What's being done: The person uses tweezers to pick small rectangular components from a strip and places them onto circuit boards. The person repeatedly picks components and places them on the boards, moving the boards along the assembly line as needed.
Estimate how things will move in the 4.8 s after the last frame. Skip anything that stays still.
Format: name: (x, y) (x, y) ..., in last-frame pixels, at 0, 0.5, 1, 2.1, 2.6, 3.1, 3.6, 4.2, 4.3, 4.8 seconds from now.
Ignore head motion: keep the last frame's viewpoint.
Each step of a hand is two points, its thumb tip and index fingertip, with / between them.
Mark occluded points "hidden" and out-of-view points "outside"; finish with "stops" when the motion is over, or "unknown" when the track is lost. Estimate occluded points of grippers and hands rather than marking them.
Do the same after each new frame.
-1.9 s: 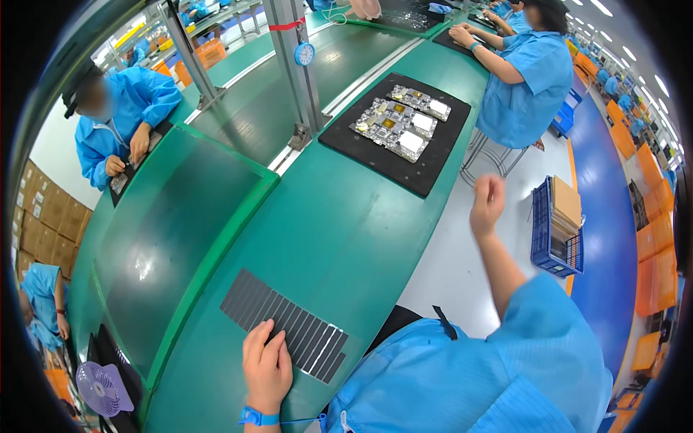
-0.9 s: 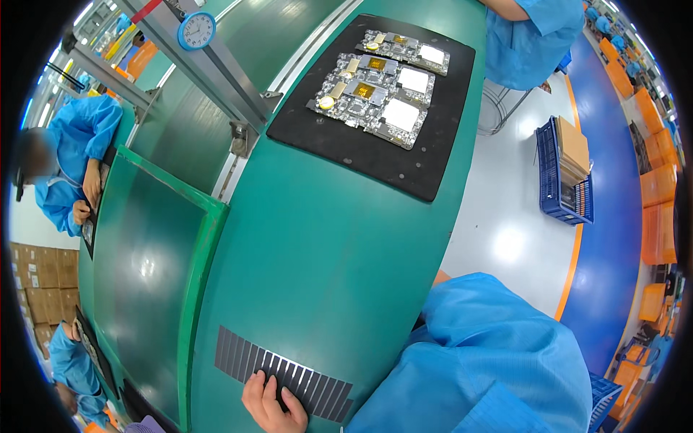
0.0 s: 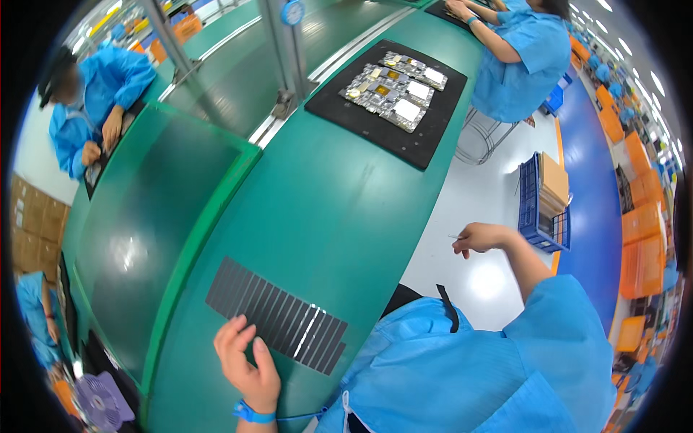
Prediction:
metal tweezers: (459, 237) (290, 260) (370, 307) (368, 310) (370, 306) (369, 308) (265, 199) (241, 205) (244, 200) (248, 187)
small dark rectangular pad: hidden hidden (342, 345) (342, 345) (342, 345) (342, 347) (230, 246) (229, 246) (231, 240) (236, 219)
left hand: (261, 343)/(255, 330) (303, 358)/(298, 343) (330, 372)/(334, 356) (331, 374)/(336, 354) (332, 372)/(336, 353) (331, 372)/(335, 353) (313, 358)/(318, 340) (267, 339)/(262, 325) stops
right hand: (457, 243)/(461, 253) (276, 242)/(293, 256) (356, 311)/(367, 303) (358, 319)/(366, 307) (360, 313)/(365, 299) (360, 311)/(364, 298) (267, 173)/(271, 196) (236, 192)/(240, 196) (240, 187)/(243, 191) (248, 171)/(251, 179)

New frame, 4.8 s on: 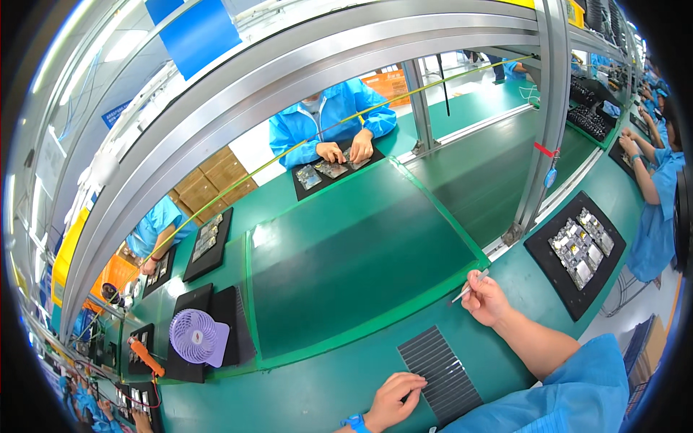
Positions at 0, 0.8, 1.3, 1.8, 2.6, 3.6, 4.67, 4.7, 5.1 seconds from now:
metal tweezers: (470, 286) (477, 265) (512, 237) (501, 242) (469, 309) (462, 311) (463, 311) (463, 311) (476, 310)
black tray with three circuit boards: (336, 169) (336, 169) (336, 169) (366, 234) (389, 342) stops
small dark rectangular pad: (450, 303) (453, 271) hidden hidden (437, 331) stops
left hand: (419, 389)/(426, 383) (436, 380)/(438, 351) (376, 325)/(370, 311) (364, 278)/(362, 277) (413, 398)/(414, 383) (446, 362)/(441, 346) stops
right hand: (476, 275)/(474, 281) (482, 255)/(480, 260) (520, 231)/(516, 237) (510, 234)/(507, 242) (463, 302)/(471, 300) (455, 306)/(462, 303) (456, 306)/(464, 303) (456, 307)/(464, 303) (466, 306)/(478, 301)

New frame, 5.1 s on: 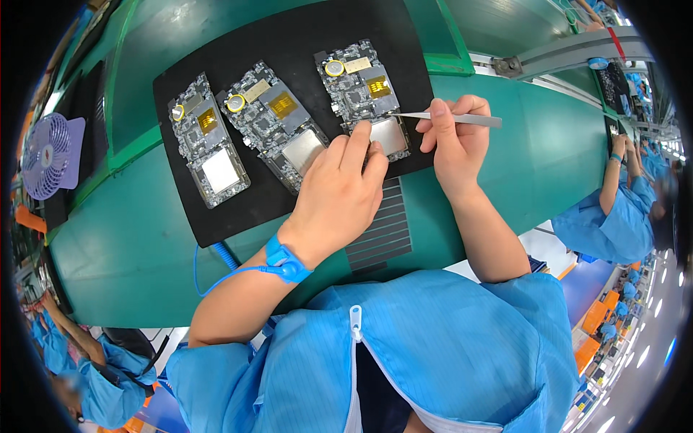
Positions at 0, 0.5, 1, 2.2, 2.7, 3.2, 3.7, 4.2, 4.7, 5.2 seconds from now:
metal tweezers: (447, 117) (442, 240) (432, 258) (338, 108) (328, 105) (331, 108) (333, 109) (344, 142) (332, 154) (438, 250)
small dark rectangular pad: hidden hidden (382, 263) (288, 154) (283, 151) stops
left hand: (372, 180)/(377, 149) (355, 277)/(373, 262) (354, 282)/(371, 266) (304, 203)/(299, 177) (303, 203)/(298, 177) (304, 201)/(298, 178) (303, 200)/(298, 176) (305, 202)/(301, 176) (305, 202)/(299, 174) (353, 286)/(367, 269)
right hand: (438, 103)/(453, 106) (437, 229)/(450, 223) (420, 256)/(436, 250) (322, 100)/(339, 94) (311, 96)/(329, 91) (316, 98)/(334, 91) (316, 101)/(334, 94) (310, 143)/(329, 132) (301, 155)/(315, 147) (426, 246)/(442, 238)

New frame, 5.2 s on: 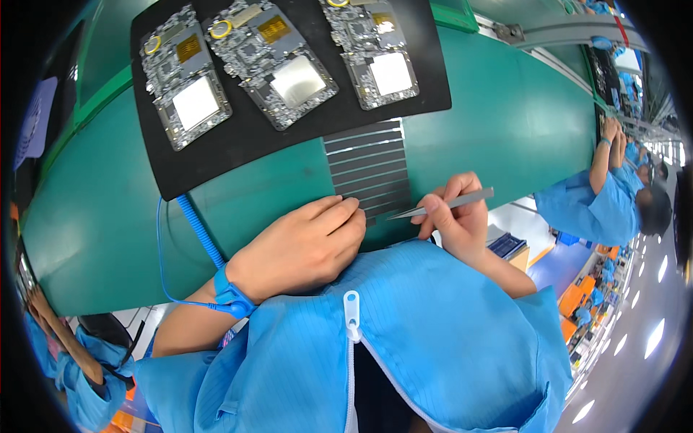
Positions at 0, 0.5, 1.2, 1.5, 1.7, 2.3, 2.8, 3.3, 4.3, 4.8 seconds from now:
metal tweezers: (442, 205) (427, 216) (404, 123) (233, 41) (233, 47) (233, 46) (235, 47) (227, 70) (464, 59) (508, 108)
black tray with three circuit boards: (284, 67) (284, 67) (284, 67) (284, 67) (284, 67) (284, 67) (284, 67) (284, 67) (279, 53) (484, 117)
small dark rectangular pad: hidden (371, 223) (333, 146) (180, 97) (182, 100) (184, 99) hidden hidden hidden hidden
left hand: (343, 246)/(359, 226) (345, 244)/(359, 225) (273, 201)/(277, 180) (189, 137)/(178, 123) (195, 136)/(183, 121) (196, 135)/(182, 117) (195, 139)/(182, 103) (196, 141)/(181, 120) (146, 117)/(158, 108) (457, 129)/(443, 126)
right hand: (428, 200)/(445, 191) (415, 213)/(433, 207) (409, 98)/(424, 104) (219, 31)/(243, 26) (213, 39)/(237, 35) (213, 39)/(235, 36) (211, 47)/(234, 40) (202, 76)/(225, 63) (452, 67)/(441, 62) (537, 149)/(539, 142)

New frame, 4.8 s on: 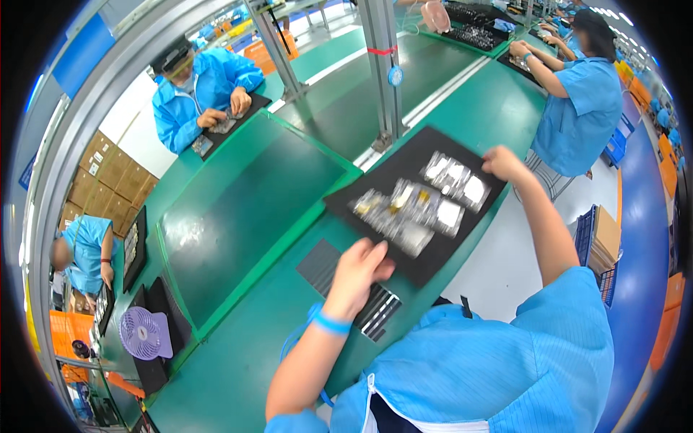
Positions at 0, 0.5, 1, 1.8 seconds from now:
metal tweezers: (412, 192) (459, 190) (408, 302) (408, 300)
black tray with three circuit boards: (420, 204) (446, 157) stops
left hand: (381, 246)/(380, 248) (360, 338)/(361, 327) (376, 351)/(378, 335) (376, 352)/(378, 335)
right hand: (484, 166)/(484, 158) (468, 163)/(453, 184) (397, 305)/(405, 305) (395, 306)/(401, 305)

